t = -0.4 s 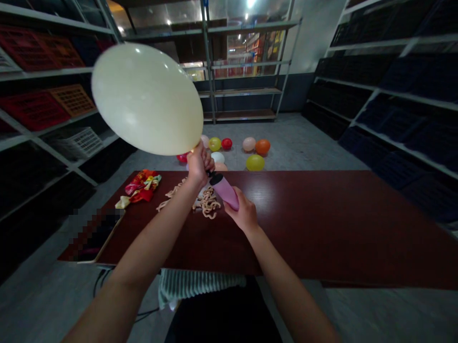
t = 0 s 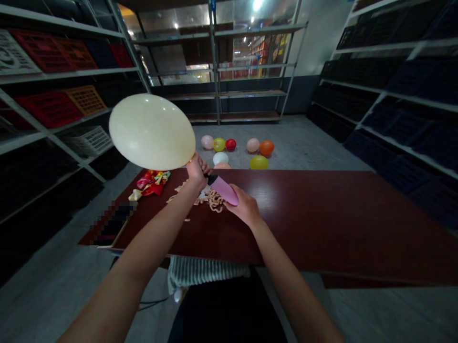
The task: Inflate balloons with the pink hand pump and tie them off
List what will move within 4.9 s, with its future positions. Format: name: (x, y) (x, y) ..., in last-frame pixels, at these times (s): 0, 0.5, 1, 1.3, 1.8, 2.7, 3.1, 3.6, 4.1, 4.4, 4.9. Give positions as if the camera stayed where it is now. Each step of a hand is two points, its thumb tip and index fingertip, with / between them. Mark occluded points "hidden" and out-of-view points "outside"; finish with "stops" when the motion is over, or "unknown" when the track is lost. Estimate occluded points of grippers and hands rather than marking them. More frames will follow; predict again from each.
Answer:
pale yellow balloon: (152, 132) (79, 146) (94, 74) (167, 111) (117, 148) (146, 60) (165, 107) (74, 157) (78, 80) (175, 77) (130, 122)
pink hand pump: (223, 189) (211, 198) (228, 186) (232, 184) (217, 194) (232, 182) (228, 185) (213, 196) (225, 188) (234, 181) (220, 190)
left hand: (198, 150)/(198, 164) (148, 153)/(149, 167) (178, 106)/(186, 131) (216, 134)/(216, 153) (172, 151)/(176, 168) (209, 113)/(210, 133) (211, 138)/(209, 156) (148, 152)/(155, 169) (162, 112)/(170, 134) (219, 129)/(219, 147) (189, 145)/(188, 160)
right hand: (226, 202)/(229, 185) (220, 208)/(217, 193) (229, 199)/(234, 185) (231, 196)/(237, 182) (221, 205)/(224, 188) (230, 196)/(237, 185) (228, 198)/(234, 186) (219, 207)/(222, 196) (227, 200)/(232, 187) (231, 195)/(238, 184) (224, 202)/(227, 189)

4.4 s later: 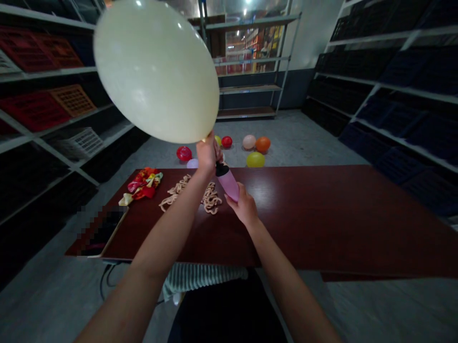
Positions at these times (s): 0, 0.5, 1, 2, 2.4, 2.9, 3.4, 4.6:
pale yellow balloon: (156, 71) (111, 123) (4, 120) (115, 140) (29, 156) (47, 105) (148, 125) (93, 89)
pink hand pump: (228, 181) (214, 191) (206, 197) (214, 190) (206, 199) (219, 186) (217, 188) (222, 186)
left hand: (209, 127)/(210, 146) (179, 146)/(179, 161) (123, 136)/(130, 157) (179, 150)/(182, 166) (124, 153)/(130, 169) (148, 119)/(163, 137) (194, 156)/(192, 164) (181, 129)/(188, 149)
right hand: (226, 196)/(232, 184) (219, 203)/(222, 189) (217, 207)/(218, 193) (219, 202)/(223, 188) (216, 208)/(216, 194) (222, 198)/(228, 186) (220, 200)/(226, 188) (223, 198)/(231, 185)

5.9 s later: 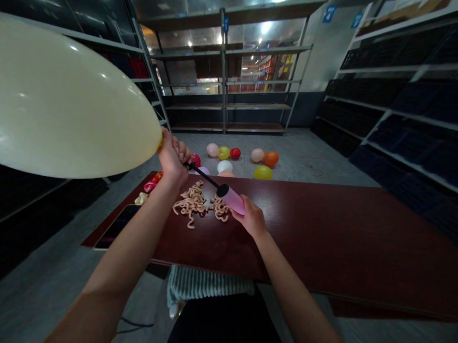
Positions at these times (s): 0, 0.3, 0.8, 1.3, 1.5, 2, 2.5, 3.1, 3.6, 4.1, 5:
pale yellow balloon: (72, 100) (159, 112) (135, 151) (89, 123) (88, 90) (181, 120) (127, 152) (112, 128) (161, 135) (114, 164) (168, 131)
pink hand pump: (231, 198) (238, 192) (224, 201) (218, 203) (229, 197) (237, 192) (223, 202) (233, 199) (237, 196) (224, 207) (238, 197)
left hand: (164, 123)/(173, 150) (219, 145)/(219, 163) (191, 161)/(193, 173) (160, 144)/(159, 157) (179, 122)/(181, 141) (225, 149)/(224, 163) (185, 159)/(183, 170) (167, 146)/(177, 155) (213, 161)/(214, 173) (175, 168)/(172, 179) (214, 161)/(216, 174)
right hand: (232, 209)/(237, 197) (236, 205)/(242, 195) (229, 210)/(233, 199) (227, 214)/(229, 200) (233, 208)/(238, 196) (236, 205)/(242, 194) (232, 209)/(231, 197) (239, 205)/(242, 195) (240, 204)/(245, 198) (234, 210)/(237, 205) (239, 205)/(245, 198)

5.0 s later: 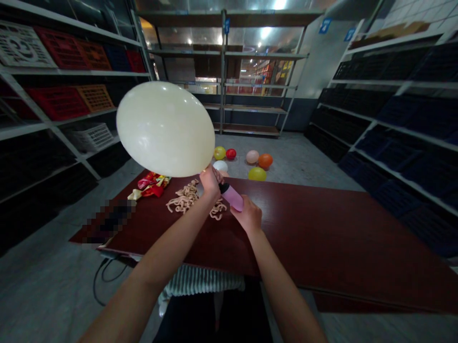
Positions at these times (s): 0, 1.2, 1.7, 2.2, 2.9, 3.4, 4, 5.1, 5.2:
pale yellow balloon: (165, 129) (208, 140) (238, 154) (226, 157) (245, 155) (245, 152) (246, 156) stops
pink hand pump: (232, 196) (254, 209) stops
beige string piece: hidden hidden hidden hidden hidden (226, 194) (226, 179) (219, 180) (221, 181)
left hand: (210, 160)/(211, 174) (222, 177)/(217, 176) (230, 189)/(226, 193) (233, 193)/(226, 195) (220, 193)/(216, 193) (231, 187)/(229, 188) (226, 176)/(224, 176) (219, 177)/(220, 179) (219, 174)/(220, 178)
right hand: (233, 205)/(238, 198) (229, 194)/(216, 183) (237, 190)/(229, 183) (231, 190)/(229, 192) (236, 181)/(234, 182) (238, 179)/(235, 179) (237, 179)/(234, 180) (234, 181)/(231, 182) (234, 181)/(231, 182)

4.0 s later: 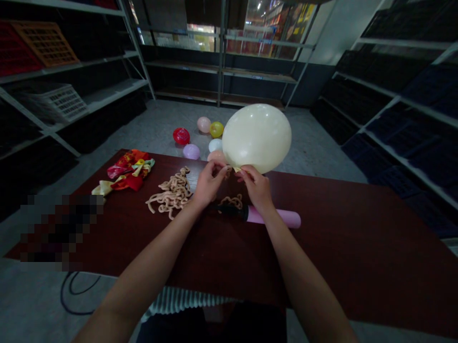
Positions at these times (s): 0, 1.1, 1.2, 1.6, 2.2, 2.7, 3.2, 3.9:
pale yellow balloon: (256, 139) (255, 143) (257, 143) (248, 143) (232, 146) (236, 146) (241, 146) (228, 145)
beige string piece: (226, 171) (217, 174) (220, 174) (236, 185) (240, 179) (239, 178) (239, 182) (233, 178)
left hand: (227, 167)/(225, 167) (217, 169)/(219, 172) (217, 165)/(218, 171) (236, 183)/(244, 182) (233, 182)/(238, 176) (229, 180)/(235, 176) (229, 178)/(231, 175) (221, 163)/(221, 164)
right hand: (241, 171)/(237, 171) (238, 175)/(233, 175) (238, 175)/(233, 174) (236, 180)/(230, 175) (233, 180)/(230, 180) (231, 180)/(227, 165) (232, 183)/(228, 167) (236, 174)/(230, 183)

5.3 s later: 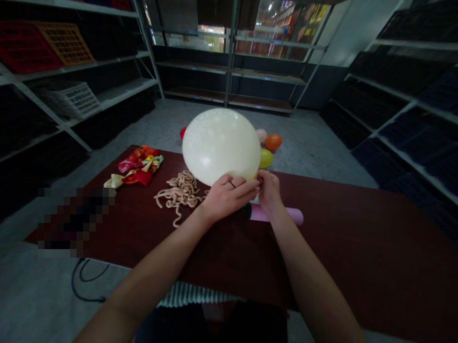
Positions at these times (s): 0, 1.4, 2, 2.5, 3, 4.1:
pale yellow balloon: (221, 147) (233, 142) (241, 144) stops
beige string piece: (256, 187) (234, 179) (242, 185) (232, 184) (222, 179) (239, 174)
left hand: (249, 190)/(257, 191) (227, 167)/(229, 171) (239, 177)/(244, 179) (239, 172)/(244, 169) (231, 161)/(227, 180) (237, 174)/(238, 172)
right hand: (258, 172)/(264, 182) (237, 179)/(235, 173) (237, 179)/(235, 177) (230, 182)/(230, 182) (233, 179)/(232, 177) (238, 174)/(239, 174)

